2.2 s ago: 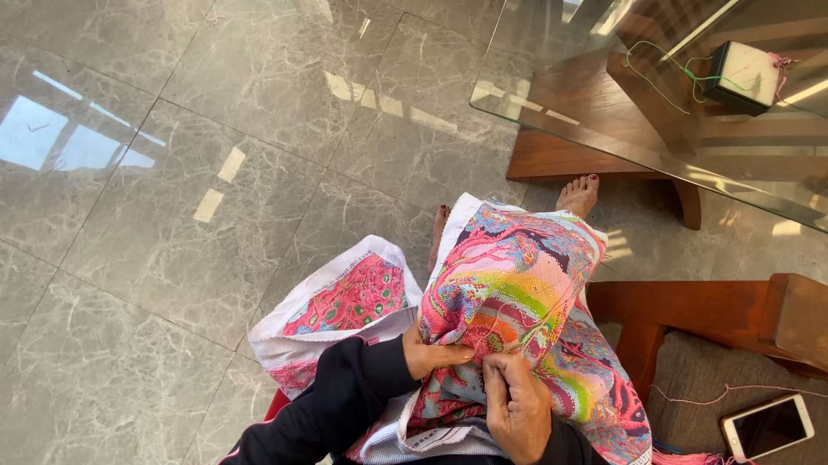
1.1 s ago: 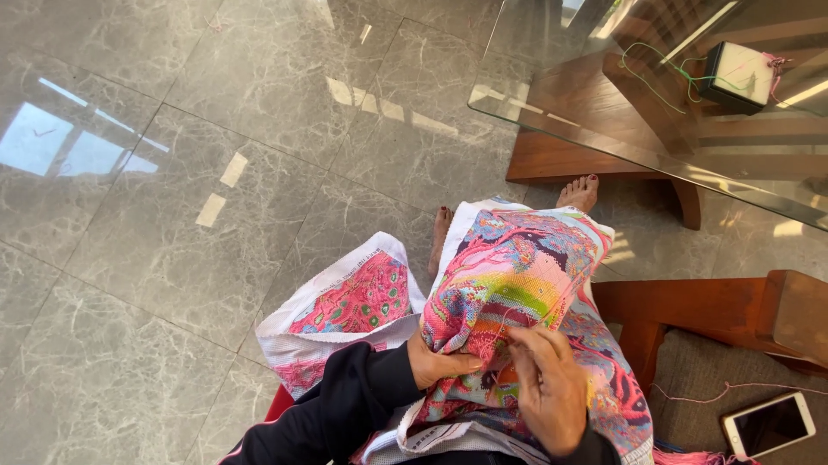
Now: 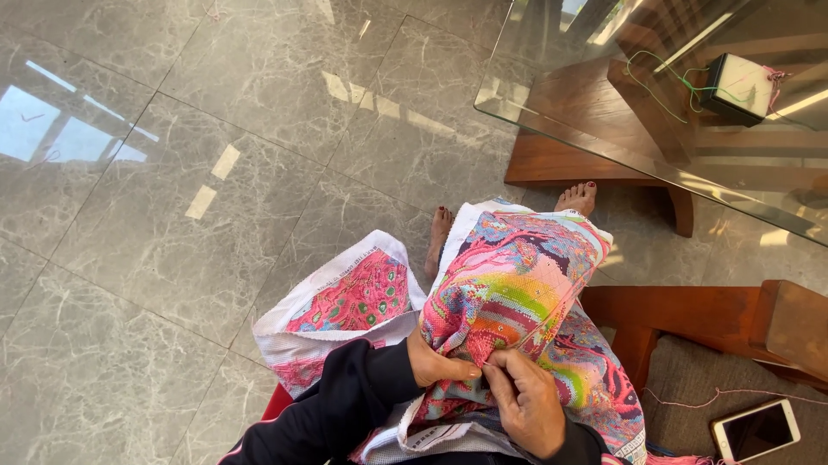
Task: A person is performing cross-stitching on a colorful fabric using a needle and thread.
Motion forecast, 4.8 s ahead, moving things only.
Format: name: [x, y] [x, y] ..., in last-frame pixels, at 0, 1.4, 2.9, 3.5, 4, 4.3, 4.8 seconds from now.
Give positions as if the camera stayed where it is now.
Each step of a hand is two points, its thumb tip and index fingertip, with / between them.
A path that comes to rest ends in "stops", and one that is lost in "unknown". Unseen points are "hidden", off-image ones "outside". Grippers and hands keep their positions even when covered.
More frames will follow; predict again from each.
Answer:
needle with pink thread: [485, 364] hidden [481, 330] [469, 344] [463, 358] [468, 358] [471, 360]
left hand: [483, 371]/[485, 340] [472, 352]/[478, 306] [467, 336]/[468, 319] [462, 345]/[463, 308] [455, 349]/[460, 328] [458, 353]/[464, 326] [460, 357]/[467, 328]

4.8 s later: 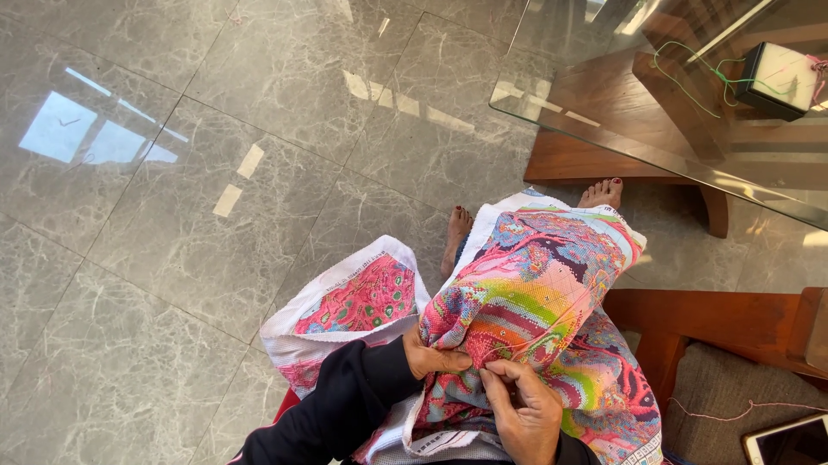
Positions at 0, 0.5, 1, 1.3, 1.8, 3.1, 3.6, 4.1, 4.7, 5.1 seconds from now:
colorful cross-stitch fabric: [510, 302] [508, 302] [504, 302] [504, 302] [505, 303] [474, 299] [495, 304] stops
needle with pink thread: [481, 367] [484, 359] [488, 355] [489, 354] [488, 357] [473, 304] [574, 299] [687, 294] [487, 337] [487, 338]
left hand: [470, 363]/[479, 333] [472, 355]/[474, 335] [475, 356]/[480, 334] [474, 359]/[486, 334] [476, 362]/[487, 337] [475, 362]/[480, 335] [466, 351]/[479, 307] [473, 365]/[483, 311] [464, 355]/[481, 316] [465, 356]/[480, 319]
right hand: [484, 373]/[487, 371] [486, 368]/[487, 359] [491, 364]/[488, 367] [491, 367]/[488, 369] [490, 368]/[488, 370] [481, 308]/[484, 316] unknown

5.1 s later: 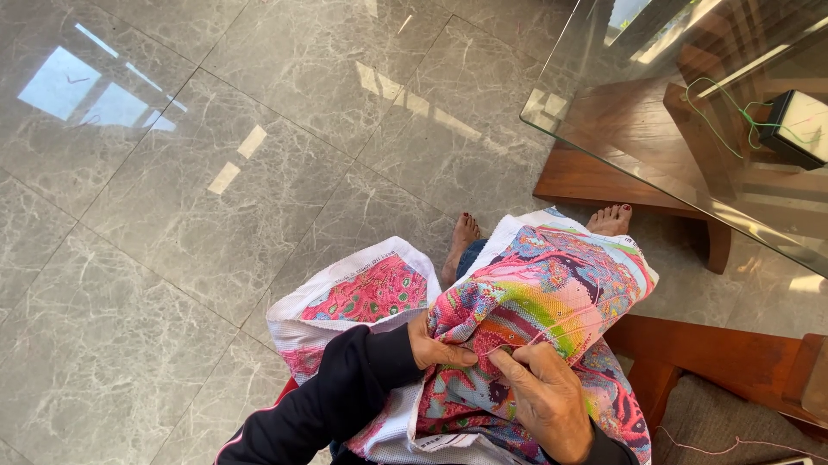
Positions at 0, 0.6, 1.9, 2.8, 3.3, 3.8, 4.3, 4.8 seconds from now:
needle with pink thread: [502, 346] [500, 347] [492, 356] hidden hidden [660, 461] [496, 377] [492, 375]
left hand: [477, 363]/[494, 326] [476, 361]/[490, 328] [482, 366]/[490, 341] [472, 383]/[489, 343] [471, 382]/[488, 335] [478, 390]/[497, 340] [476, 386]/[497, 348] [477, 385]/[495, 348]

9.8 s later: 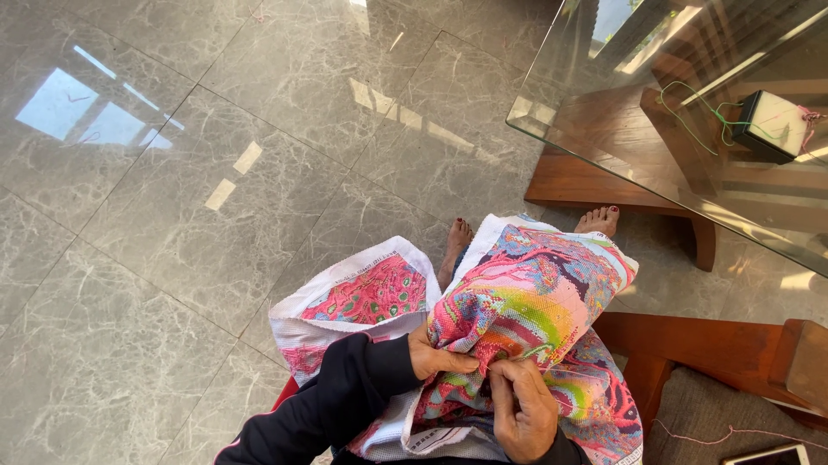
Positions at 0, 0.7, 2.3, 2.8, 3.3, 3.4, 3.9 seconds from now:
colorful cross-stitch fabric: [508, 313] [509, 312] [477, 306] [496, 305] stops
needle with pink thread: [490, 363] [492, 361] [481, 307] [571, 304] [680, 300] [667, 282] [485, 336]
left hand: [476, 367]/[483, 346] [477, 371]/[488, 348] [466, 359]/[483, 322] [469, 355]/[478, 320] [468, 357]/[480, 316] [464, 352]/[481, 317] [460, 353]/[479, 321]
right hand: [494, 374]/[492, 367] [494, 374]/[489, 369] [518, 275]/[518, 289] unknown

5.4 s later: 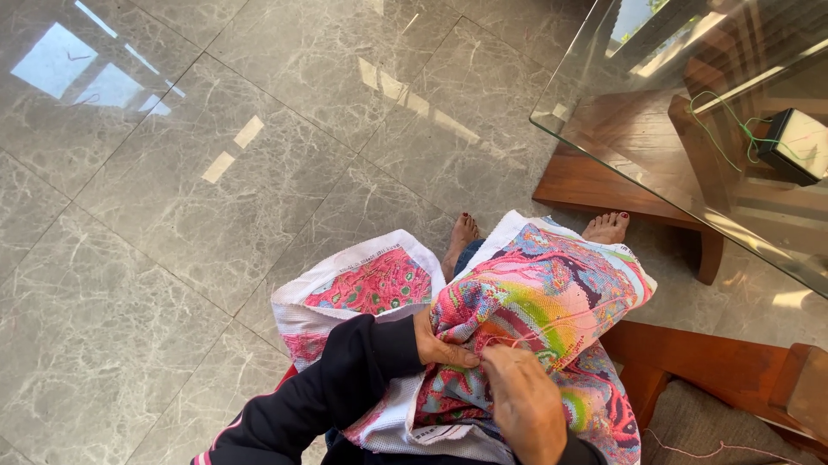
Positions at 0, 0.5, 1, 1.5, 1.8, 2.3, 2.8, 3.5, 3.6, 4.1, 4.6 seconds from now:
needle with pink thread: [489, 349] [477, 371] [484, 370] [492, 368] [498, 367] [496, 367] [491, 370] [492, 366] [491, 367] [490, 369] [493, 377]
left hand: [477, 362]/[495, 332] [475, 368]/[492, 332] [472, 363]/[488, 325] [476, 374]/[495, 330] [474, 376]/[501, 340] [475, 376]/[500, 342] [480, 379]/[494, 346] [480, 364]/[488, 340] [479, 364]/[490, 338] [480, 370]/[500, 343] [489, 387]/[511, 348]
right hand: [486, 365]/[485, 349] [473, 407]/[468, 392] unknown

